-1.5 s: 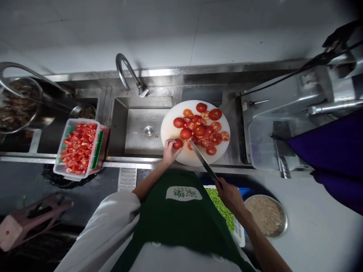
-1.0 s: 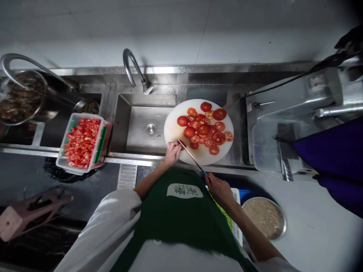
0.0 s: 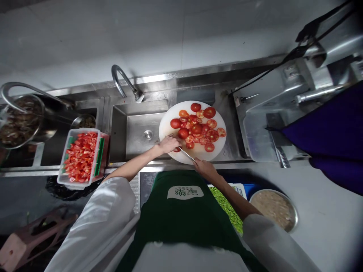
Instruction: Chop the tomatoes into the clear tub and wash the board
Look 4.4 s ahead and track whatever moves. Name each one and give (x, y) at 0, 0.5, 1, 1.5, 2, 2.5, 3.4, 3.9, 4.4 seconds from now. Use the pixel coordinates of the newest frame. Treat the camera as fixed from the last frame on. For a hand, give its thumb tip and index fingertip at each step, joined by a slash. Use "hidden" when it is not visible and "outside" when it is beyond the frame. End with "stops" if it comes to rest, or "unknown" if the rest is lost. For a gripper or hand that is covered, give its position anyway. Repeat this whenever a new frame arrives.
steel cleaver with black handle: (188, 155) (200, 162) (187, 150) (187, 150) (182, 151) (178, 151) (189, 155) (187, 155) (178, 141)
left hand: (177, 148)/(180, 148) (175, 142)/(174, 139) (175, 148)/(172, 139) (172, 146)/(174, 144) (172, 145)/(174, 144) (171, 147)/(173, 147) (177, 152)/(175, 142) (175, 151)/(177, 147) (174, 152)/(175, 147)
right hand: (194, 162)/(195, 163) (217, 182)/(217, 185) (197, 167)/(198, 169) (200, 167)/(200, 170) (192, 163)/(193, 165) (190, 165)/(191, 167) (199, 172)/(199, 174) (195, 173)/(196, 175) (186, 160)/(187, 162)

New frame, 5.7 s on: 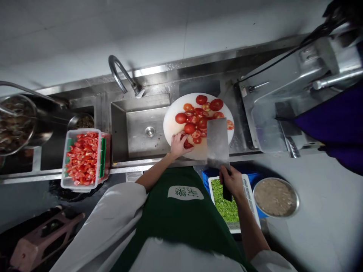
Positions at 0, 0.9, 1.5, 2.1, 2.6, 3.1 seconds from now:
steel cleaver with black handle: (218, 144) (190, 162) (185, 164) (111, 157) (219, 221) (213, 253)
red tomato: (187, 144) (190, 145) (184, 147) (83, 163) hidden hidden
left hand: (193, 147)/(189, 135) (194, 149)/(194, 144) (190, 148)/(190, 147) (82, 158)/(83, 157) (108, 163)/(110, 159) (116, 165)/(117, 166)
right hand: (219, 163)/(221, 173) (187, 172)/(188, 181) (182, 179)/(187, 190) (127, 168)/(130, 173) (211, 247)/(210, 248) outside

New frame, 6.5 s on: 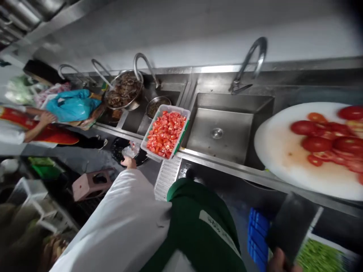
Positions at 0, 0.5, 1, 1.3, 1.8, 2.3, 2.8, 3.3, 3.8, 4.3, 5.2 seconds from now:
steel cleaver with black handle: (294, 225) (345, 220) outside outside (289, 157) (292, 156) (287, 155) (289, 159) (296, 156) (292, 155) (270, 142)
red tomato: (303, 128) (303, 128) (303, 128) (303, 115) (273, 129) (268, 142) (267, 142) (277, 140) (279, 143) (284, 138) (282, 138)
right hand: (275, 245)/(266, 251) (338, 251)/(327, 256) outside outside (314, 184)/(306, 187) (325, 185)/(314, 186) (320, 181)/(303, 177) (317, 184)/(309, 186) (318, 178)/(314, 182) (317, 179)/(312, 183) (289, 160)/(280, 159)

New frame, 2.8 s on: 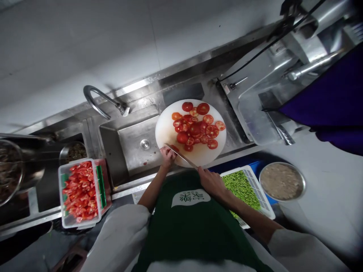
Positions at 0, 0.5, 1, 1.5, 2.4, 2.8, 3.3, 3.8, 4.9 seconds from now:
steel cleaver with black handle: (184, 158) (189, 157) (192, 151) (188, 153) (172, 151) (182, 156) (190, 158) (184, 153) (184, 159)
red tomato: (172, 150) (172, 151) (177, 150) (174, 149) (173, 150) (172, 150) (165, 149) (171, 154) (172, 154)
left hand: (173, 151)/(173, 151) (175, 153)/(172, 148) (181, 151)/(179, 144) (172, 152)/(173, 148) (175, 156)/(171, 150) (173, 154)/(176, 150) (166, 146)/(162, 146) (176, 154)/(168, 148) (172, 156)/(174, 154)
right hand: (201, 171)/(197, 170) (205, 170)/(205, 170) (204, 164)/(206, 166) (203, 167)/(204, 169) (186, 162)/(184, 160) (193, 164)/(192, 163) (206, 169)/(208, 170) (198, 165)/(200, 165) (200, 174)/(201, 175)

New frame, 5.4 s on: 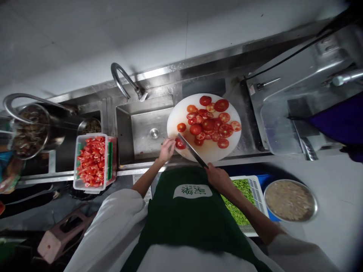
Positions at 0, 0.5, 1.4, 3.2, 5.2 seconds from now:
steel cleaver with black handle: (193, 152) (198, 150) (193, 148) (193, 168) hidden
red tomato: (180, 143) (182, 144) (187, 146) (196, 150) hidden
red tomato: (196, 129) (196, 129) (196, 129) (196, 129) (157, 128)
right hand: (207, 168)/(207, 170) (208, 167)/(209, 169) (204, 164)/(205, 166) (189, 176)/(193, 183) unknown

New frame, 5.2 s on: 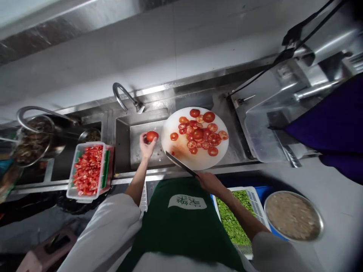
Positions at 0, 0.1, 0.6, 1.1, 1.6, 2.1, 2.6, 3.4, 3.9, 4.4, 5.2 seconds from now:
steel cleaver with black handle: hidden (181, 159) (188, 158) (174, 149) (194, 158) (186, 161) (196, 172) (187, 163) (200, 176) (197, 168) (199, 167)
red tomato: (151, 137) (151, 143) (175, 150) (173, 150) (175, 151) (175, 152) (175, 152) (178, 152) stops
left hand: (157, 138)/(150, 134) (157, 143)/(149, 139) (174, 152)/(174, 149) (174, 152)/(175, 150) (178, 154)/(176, 146) (173, 152)/(175, 154) (171, 152)/(175, 151) (177, 156)/(178, 156) (176, 156)/(179, 153) (180, 158)/(182, 149) (179, 157)/(183, 155)

